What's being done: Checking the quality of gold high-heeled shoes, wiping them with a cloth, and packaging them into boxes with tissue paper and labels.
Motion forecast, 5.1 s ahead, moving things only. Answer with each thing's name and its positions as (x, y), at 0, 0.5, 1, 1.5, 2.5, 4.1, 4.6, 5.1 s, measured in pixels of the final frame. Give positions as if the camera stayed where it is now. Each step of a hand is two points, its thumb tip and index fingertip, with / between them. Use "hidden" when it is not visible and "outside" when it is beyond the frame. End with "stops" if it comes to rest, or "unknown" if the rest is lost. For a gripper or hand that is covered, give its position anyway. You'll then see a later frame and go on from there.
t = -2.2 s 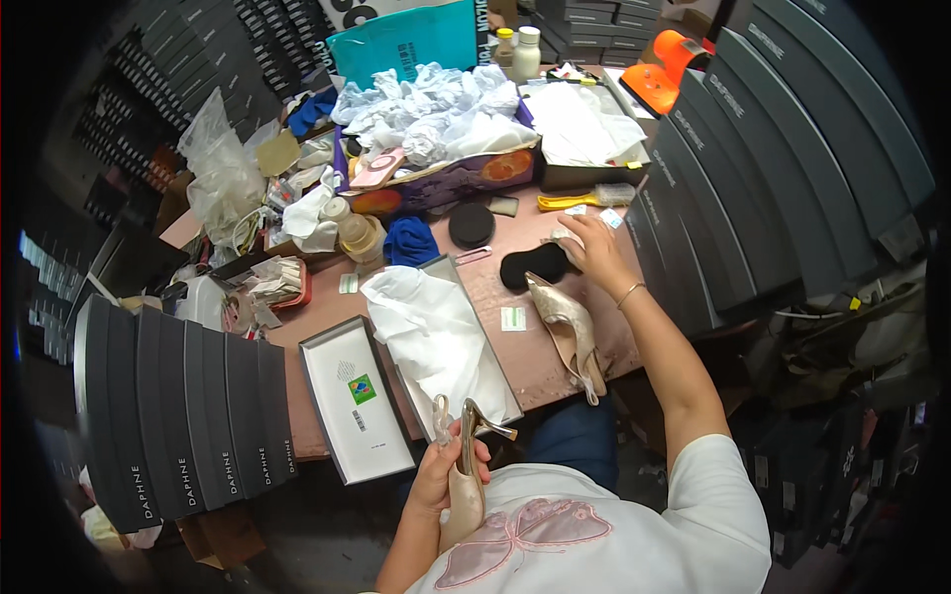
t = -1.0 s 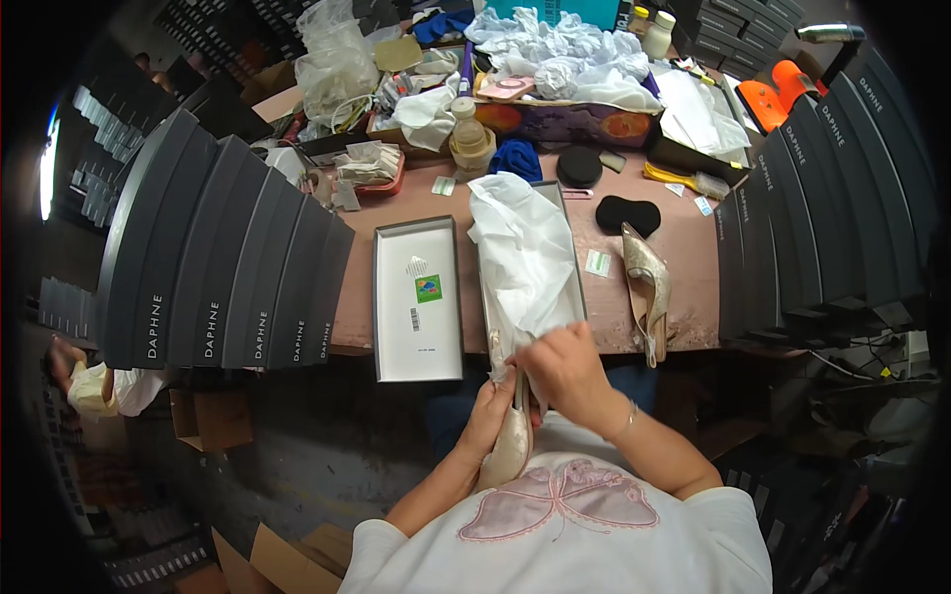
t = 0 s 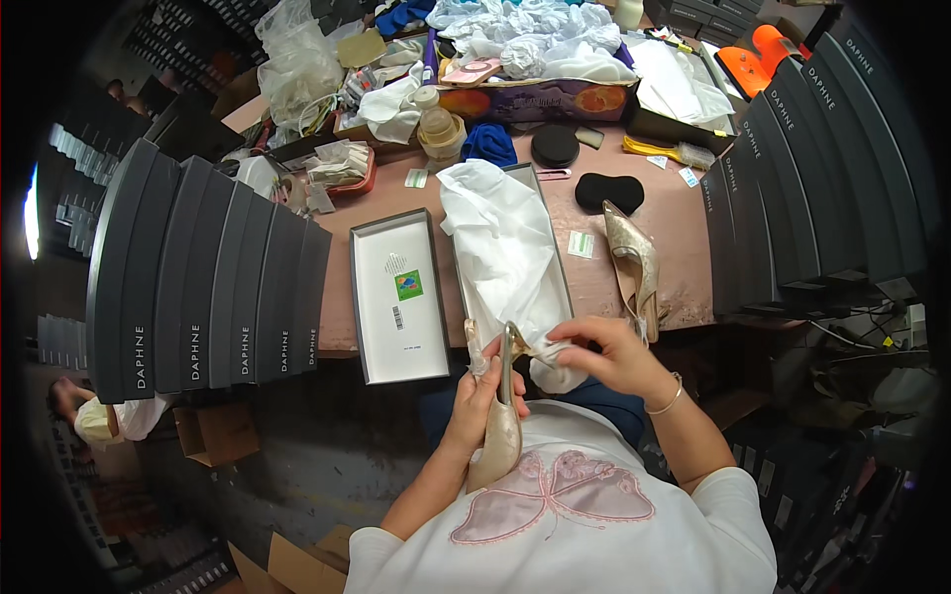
gold high-heeled shoe: (499, 416) (496, 414) (501, 431) (498, 428) (449, 400) (512, 258) stops
gold high-heeled shoe: (635, 267) (635, 267) (635, 267) (635, 267) (635, 267) (624, 251) (564, 352) (517, 407)
small white wiping cloth: (556, 365) (571, 371) (504, 363) (530, 379) (517, 391) (633, 419) (659, 371) (606, 320)
left hand: (495, 358)/(506, 338) (494, 359)/(521, 349) (499, 368)/(528, 379) (494, 368)/(519, 368) (417, 355)/(448, 339) (631, 299)/(644, 293) (560, 257)/(591, 288) (522, 324)/(548, 348)
right hand: (559, 359)/(554, 342) (584, 371)/(588, 364) (523, 392)/(518, 382) (523, 347)/(524, 342) (521, 384)/(517, 372) (611, 394)/(608, 395) (648, 342)/(647, 342) (554, 369)/(558, 360)

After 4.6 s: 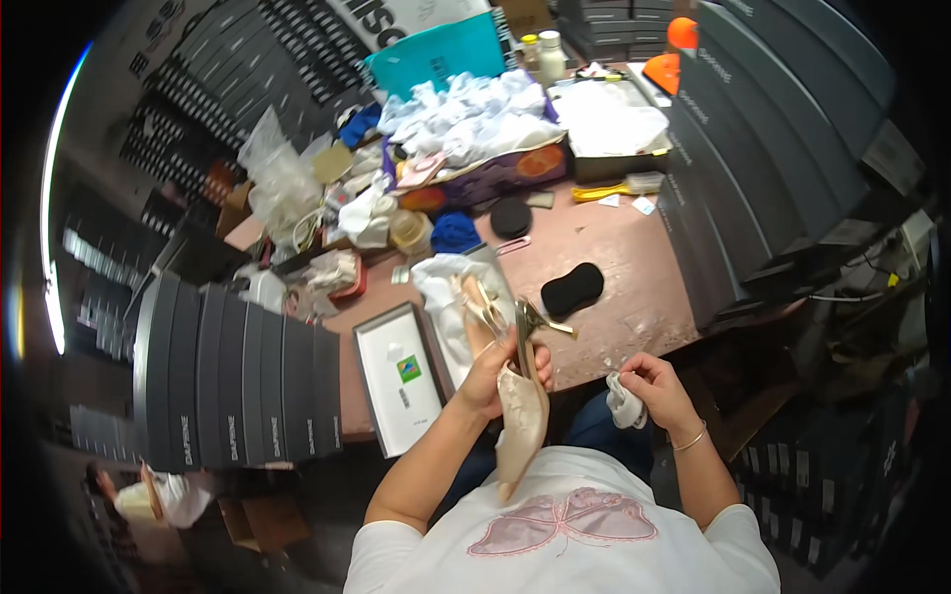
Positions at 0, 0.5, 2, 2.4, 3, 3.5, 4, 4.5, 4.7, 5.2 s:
gold high-heeled shoe: (520, 404) (501, 457) (473, 480) (483, 477) (519, 466) (573, 298) (606, 296) stops
small white wiping cloth: (624, 402) (528, 369) (475, 397) (551, 390) (491, 335) stops
shoebox lid with green sticker: (400, 379) (400, 379) (400, 379) (400, 379) (400, 379) (402, 383) (461, 366) stops
barcode sticker: (404, 398) (404, 398) (404, 398) (404, 398) (404, 398) (404, 398) (465, 383) stops
left hand: (507, 325)/(541, 345) (499, 387)/(527, 402) (464, 442)/(502, 433) (469, 438)/(533, 429) (463, 429)/(479, 434) (393, 445)/(387, 435) (456, 450)/(434, 423) (474, 458)/(444, 426) stops
right hand: (621, 378)/(621, 378) (522, 420)/(522, 412) (504, 407)/(504, 399) (582, 330)/(574, 314) (594, 478)/(550, 433) (594, 328)/(580, 302) (474, 402)/(469, 391) (478, 410)/(481, 400) stops

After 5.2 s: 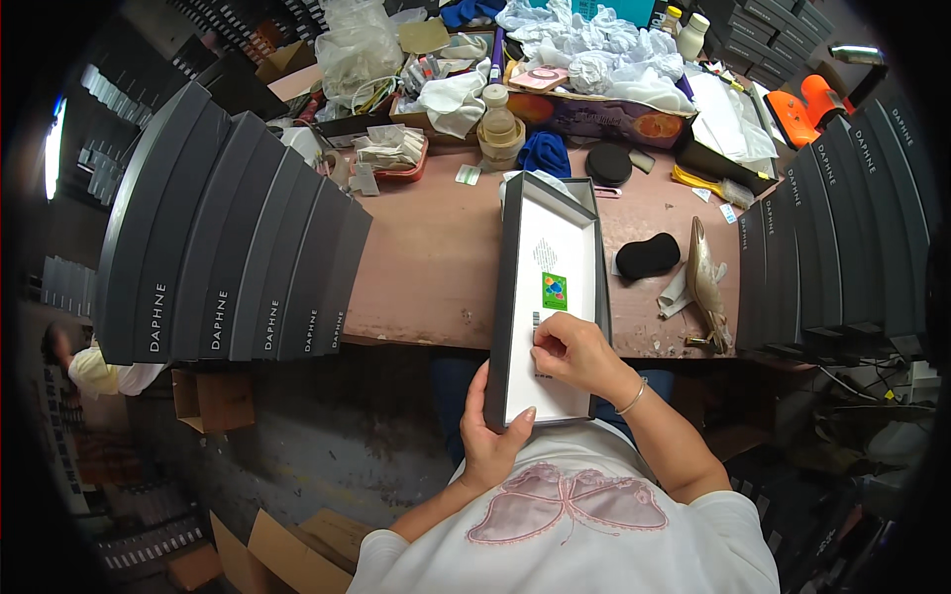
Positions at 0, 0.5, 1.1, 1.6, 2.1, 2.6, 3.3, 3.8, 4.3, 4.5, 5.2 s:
left hand: (532, 411)/(495, 361) (550, 415)/(504, 360) (557, 420)/(510, 362) (555, 422)/(510, 363) (553, 419)/(510, 362) (555, 420)/(507, 362) (562, 422)/(511, 362) (554, 418)/(505, 360) (549, 413)/(504, 359) (545, 411)/(504, 357) (533, 408)/(498, 358)
right hand: (541, 350)/(544, 340) (546, 356)/(550, 350) (548, 355)/(552, 350) (549, 353)/(552, 345) (551, 350)/(555, 343) (554, 352)/(555, 342) (554, 352)/(559, 347) (555, 348)/(559, 346) (555, 340)/(562, 331) (558, 333)/(564, 324) (554, 337)/(559, 322)

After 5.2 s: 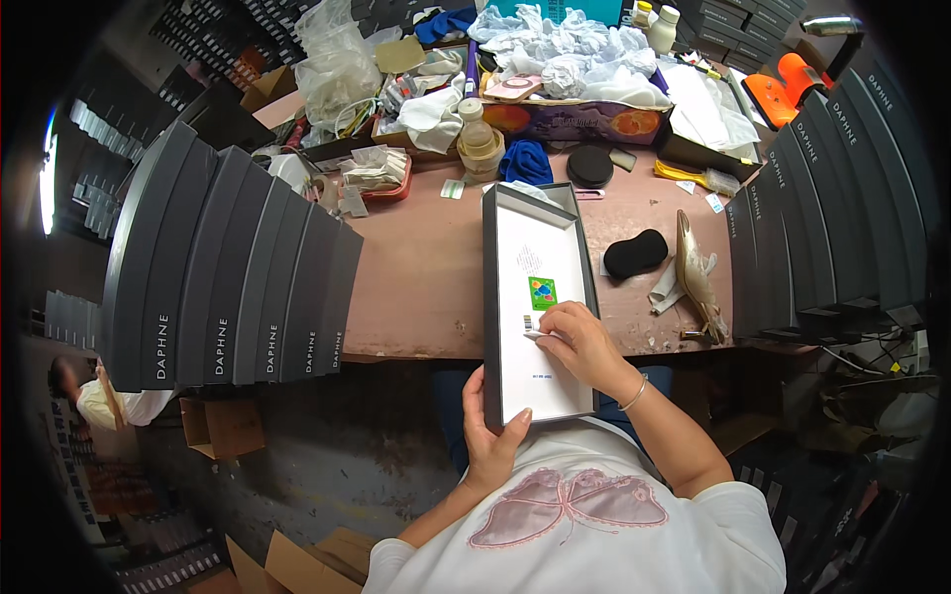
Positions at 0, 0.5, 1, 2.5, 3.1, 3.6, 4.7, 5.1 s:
shoebox lid with green sticker: (536, 304) (539, 303) (545, 306) (549, 316) (555, 317) stops
barcode sticker: (529, 327) (530, 325) (540, 333) (546, 342) (553, 347) (553, 347) (549, 342) (545, 344)
left hand: (528, 413)/(491, 366) (531, 416)/(491, 367) (545, 432)/(496, 381) (535, 433)/(501, 387) (543, 440)/(509, 391) (544, 438)/(510, 388) (534, 429)/(509, 385) (521, 417)/(498, 381)
right hand: (545, 342)/(549, 327) (552, 335)/(548, 326) (567, 314)/(556, 344) (553, 337)/(560, 343) (556, 343)/(562, 345) (554, 342)/(561, 344) (554, 342)/(558, 345) (550, 346)/(554, 345)

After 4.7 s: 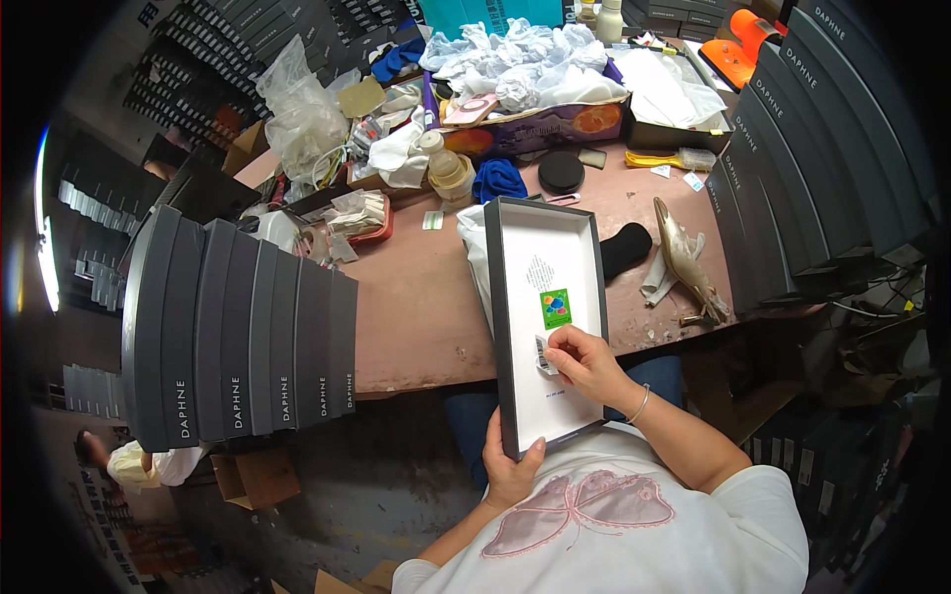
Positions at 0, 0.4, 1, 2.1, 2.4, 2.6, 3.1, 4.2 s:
gold high-heeled shoe: hidden hidden hidden hidden hidden (514, 298) (525, 280) (635, 298)
shoebox lid with green sticker: (545, 322) (547, 321) (540, 322) (550, 309) (545, 303) (394, 318) (406, 348) (406, 348)
barcode sticker: (542, 355) (539, 357) (566, 423) hidden hidden hidden hidden hidden
white tissue paper sheet: (474, 245) (474, 245) (474, 245) (474, 245) (474, 245) (474, 245) (474, 245) (518, 273)
left hand: (541, 441)/(511, 402) (526, 431)/(501, 399) (503, 418)/(493, 389) (513, 402)/(501, 384) (487, 401)/(485, 381) (389, 415)/(395, 391) (486, 376)/(473, 359) (469, 192)/(469, 200)
right hand: (547, 354)/(551, 356) (544, 358)/(548, 356) (582, 432)/(582, 423) (716, 409)/(718, 415) (721, 412)/(724, 415) (727, 392)/(726, 392) (553, 301)/(538, 258) (668, 336)/(631, 308)

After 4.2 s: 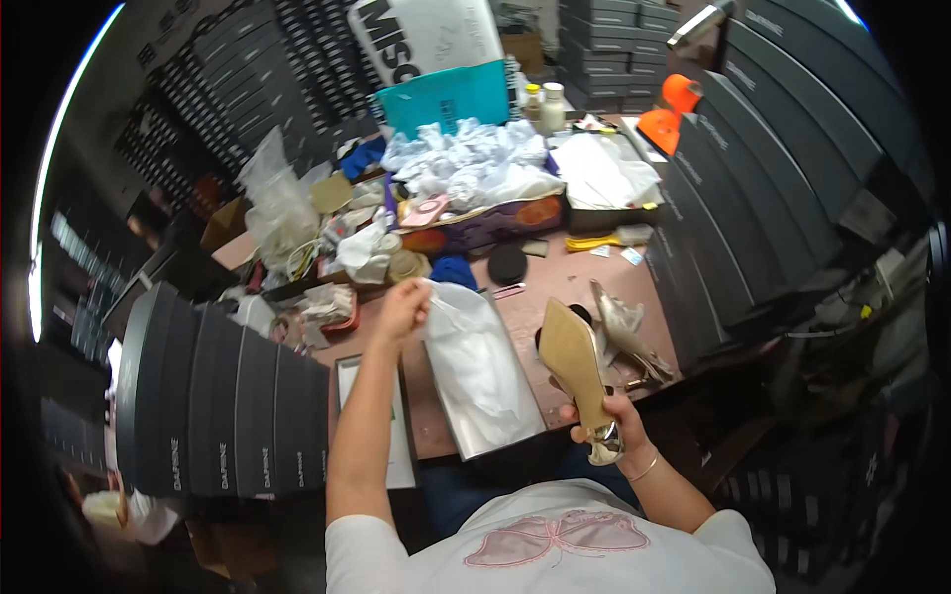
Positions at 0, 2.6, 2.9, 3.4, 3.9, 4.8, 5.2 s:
white tissue paper sheet: (473, 356) (616, 396) (488, 371) (500, 383) (489, 380) (474, 376) (474, 376)
white tissue paper sheet: hidden (488, 384) (362, 279) (321, 454) (350, 433) (391, 449) (397, 390)
left hand: (428, 287)/(429, 293) (475, 365)/(476, 357) (356, 322)/(358, 297) (326, 477)/(316, 467) (353, 466)/(348, 454) (336, 401)/(332, 396) (382, 338)/(382, 331)
right hand: (604, 401)/(570, 381) (634, 395)/(625, 370) (500, 379)/(499, 362) (507, 379)/(512, 370) (505, 384)/(505, 371) (628, 363)/(641, 332) (625, 371)/(622, 338)

